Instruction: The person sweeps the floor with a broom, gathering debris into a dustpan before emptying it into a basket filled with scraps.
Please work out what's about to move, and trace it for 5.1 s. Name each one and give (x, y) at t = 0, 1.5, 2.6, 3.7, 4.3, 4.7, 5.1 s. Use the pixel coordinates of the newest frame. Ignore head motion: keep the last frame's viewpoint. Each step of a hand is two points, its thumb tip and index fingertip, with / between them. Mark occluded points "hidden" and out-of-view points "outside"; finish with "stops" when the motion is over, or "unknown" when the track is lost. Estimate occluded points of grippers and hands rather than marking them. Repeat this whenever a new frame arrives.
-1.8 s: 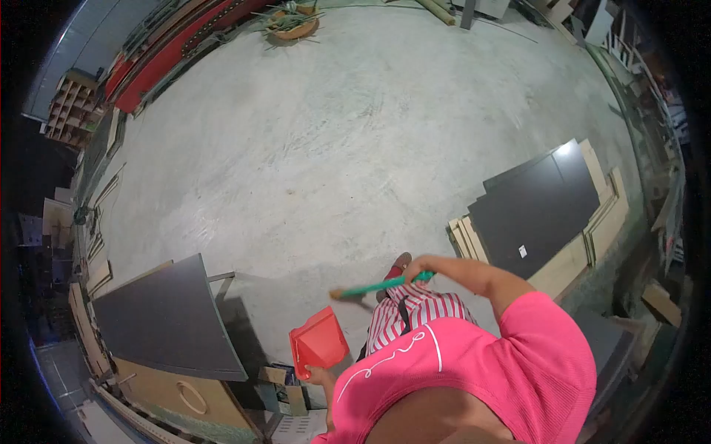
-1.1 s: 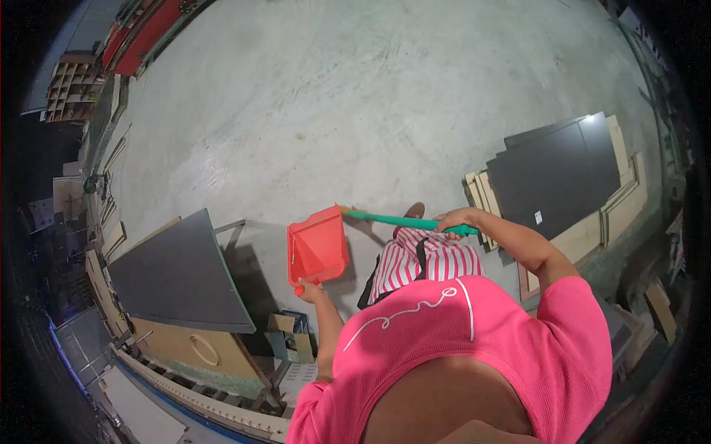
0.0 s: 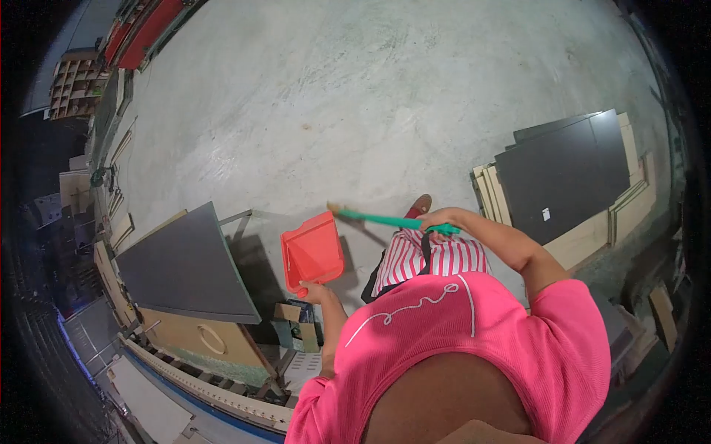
green-handled broom: (391, 221) (346, 212) (397, 110) (464, 71) (514, 46) (539, 69) (555, 9)
red plastic dustpan: (312, 253) (279, 227) (262, 109) (323, 55) (387, 15) (408, 6) outside
left hand: (301, 281)/(302, 290) (264, 259)/(265, 266) (232, 127)/(231, 134) (286, 54)/(283, 60) (352, 3)/(348, 5) outside outside
right hand: (423, 232)/(417, 229) (362, 214)/(362, 218) (378, 116)/(379, 121) (438, 72)/(439, 77) (503, 61)/(503, 66) (524, 69)/(523, 73) (567, 28)/(563, 29)

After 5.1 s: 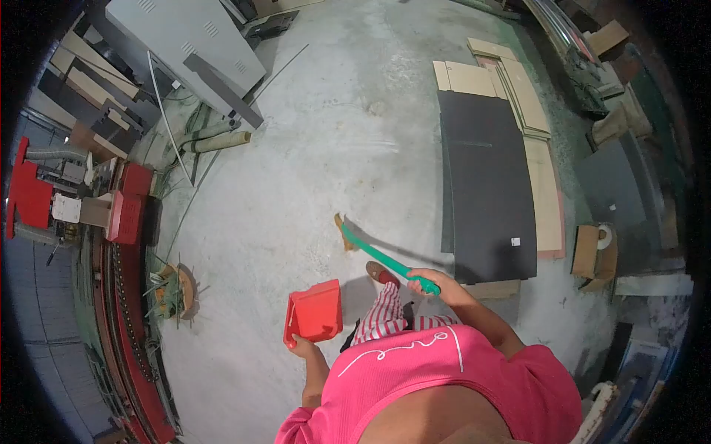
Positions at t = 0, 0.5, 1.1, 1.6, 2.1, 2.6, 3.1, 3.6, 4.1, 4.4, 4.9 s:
green-handled broom: (383, 259) (426, 192) (363, 150) (409, 110) (344, 92) (378, 60) (296, 90) (289, 62) (327, 41) (281, 61) (279, 44)
red plastic dustpan: (314, 313) (290, 265) (302, 268) (292, 206) (314, 218) (288, 201) (262, 173) (252, 160) (272, 151) hidden hidden
left hand: (294, 332)/(290, 333) (270, 292)/(271, 295) (282, 289)/(280, 294) (276, 234)/(278, 241) (301, 240)/(300, 244) (278, 223)/(278, 229) (248, 189)/(250, 197) (240, 174)/(244, 182) (264, 164)/(265, 170) unknown
right hand: (415, 273)/(413, 276) (416, 209)/(420, 210) (394, 161)/(394, 165) (400, 120)/(403, 122) (367, 90)/(370, 93) (376, 64)/(379, 65) (303, 95)/(307, 96) (306, 57)/(307, 59) (318, 50)/(320, 50) (281, 68)/(284, 68) (290, 39)/(293, 41)

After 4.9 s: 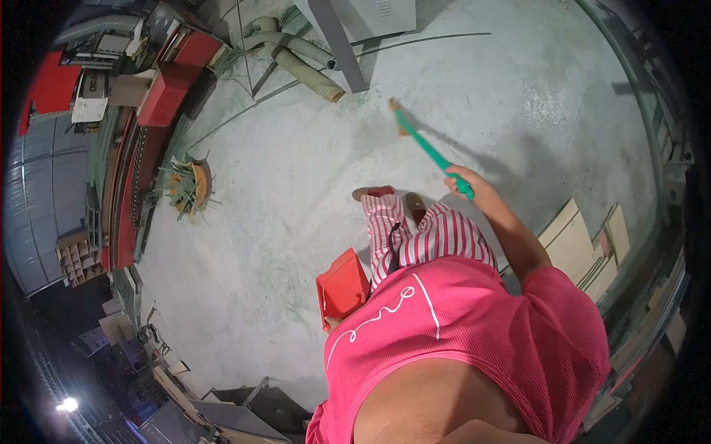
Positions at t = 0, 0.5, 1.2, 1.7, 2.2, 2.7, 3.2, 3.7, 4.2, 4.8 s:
green-handled broom: (430, 150) (502, 135) (375, 143) (422, 97) (363, 116) (342, 104) (334, 105) (312, 113) (355, 108) (267, 125)
red plastic dustpan: hidden hidden (328, 262) (326, 270) (299, 254) (274, 237) (280, 243) (288, 259) (282, 253) (263, 244)
right hand: (449, 170)/(451, 171) (488, 132)/(490, 135) (408, 167)/(405, 163) (427, 120)/(432, 116) (387, 136)/(389, 132) (354, 122)/(359, 120) (352, 123)/(356, 120) (339, 117)/(342, 116) (353, 122)/(357, 125) (288, 131)/(293, 130)

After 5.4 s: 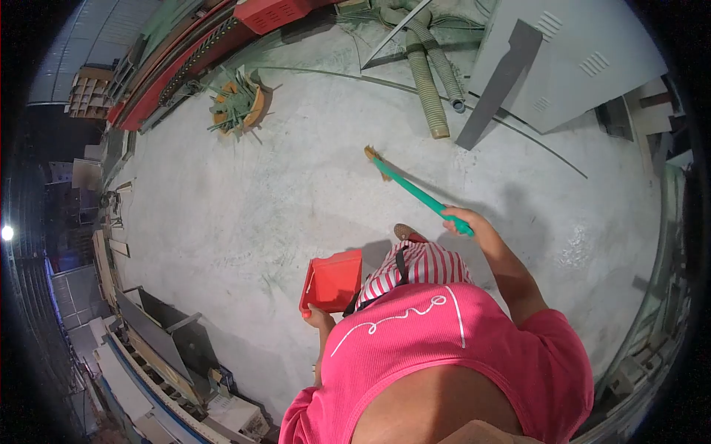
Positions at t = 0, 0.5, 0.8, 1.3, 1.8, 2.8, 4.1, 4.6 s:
green-handled broom: (417, 192) (463, 203) (381, 213) (391, 173) (320, 186) (289, 280) (277, 235) (304, 252)
red plastic dustpan: (332, 282) (322, 257) (330, 276) (323, 307) (325, 306) (413, 329) (409, 259) (401, 261)
left hand: (309, 305)/(308, 309) (299, 285)/(300, 289) (306, 300)/(305, 304) (312, 335)/(313, 340) (317, 330)/(317, 333) (419, 327)/(424, 322) (432, 262)/(438, 255) (423, 259)/(428, 251)
right hand: (445, 214)/(443, 208) (469, 229)/(470, 230) (406, 224)/(408, 229) (392, 195)/(397, 192) (350, 182)/(350, 185) (273, 268)/(274, 265) (273, 221)/(272, 217) (288, 235)/(290, 231)

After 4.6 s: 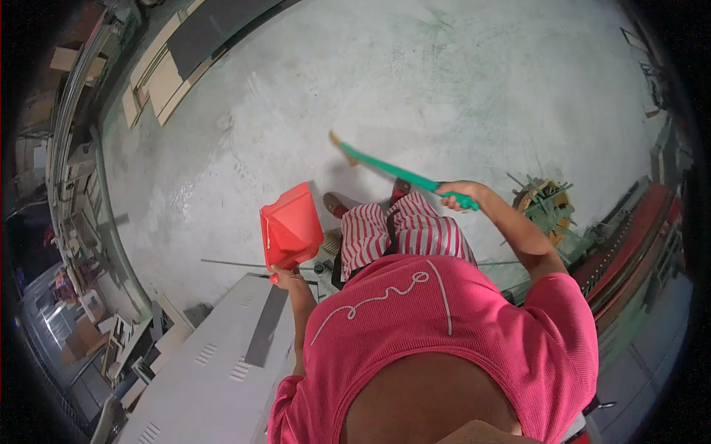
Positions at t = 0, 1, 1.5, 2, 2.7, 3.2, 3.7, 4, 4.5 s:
green-handled broom: (401, 173) (496, 170) (351, 163) (392, 102) (422, 106) (283, 117) (398, 57) (405, 51) (279, 71)
red plastic dustpan: (291, 228) (297, 208) (295, 224) (292, 220) (282, 183) (252, 204) (260, 192) (247, 161) (237, 138)
left hand: (271, 264)/(276, 265) (278, 241)/(281, 244) (273, 253)/(274, 254) (271, 251)/(271, 255) (254, 214)/(257, 218) (236, 237)/(237, 239) (239, 220)/(241, 225) (227, 188)/(230, 195) (216, 164)/(217, 169)
right hand: (438, 192)/(437, 192) (518, 196)/(519, 197) (381, 171)/(383, 176) (418, 113)/(420, 121) (451, 138)/(447, 136) (303, 117)/(308, 120) (421, 68)/(422, 75) (419, 73)/(421, 73) (302, 71)/(305, 78)

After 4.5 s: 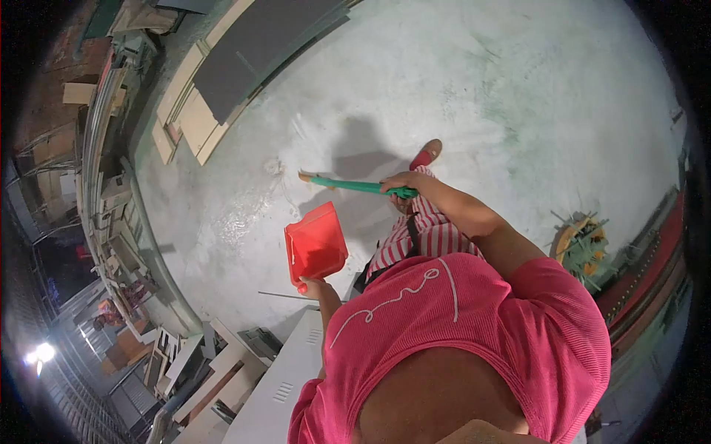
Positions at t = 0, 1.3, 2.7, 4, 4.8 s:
green-handled broom: (357, 186) (487, 70) (508, 64) (537, 48) outside
red plastic dustpan: (315, 244) (339, 87) (357, 32) outside outside
left hand: (301, 275)/(300, 274) (303, 86)/(299, 96) (318, 27)/(312, 35) outside outside
right hand: (382, 190)/(385, 194) (507, 105)/(501, 103) (512, 93)/(510, 93) (533, 59)/(530, 63) outside

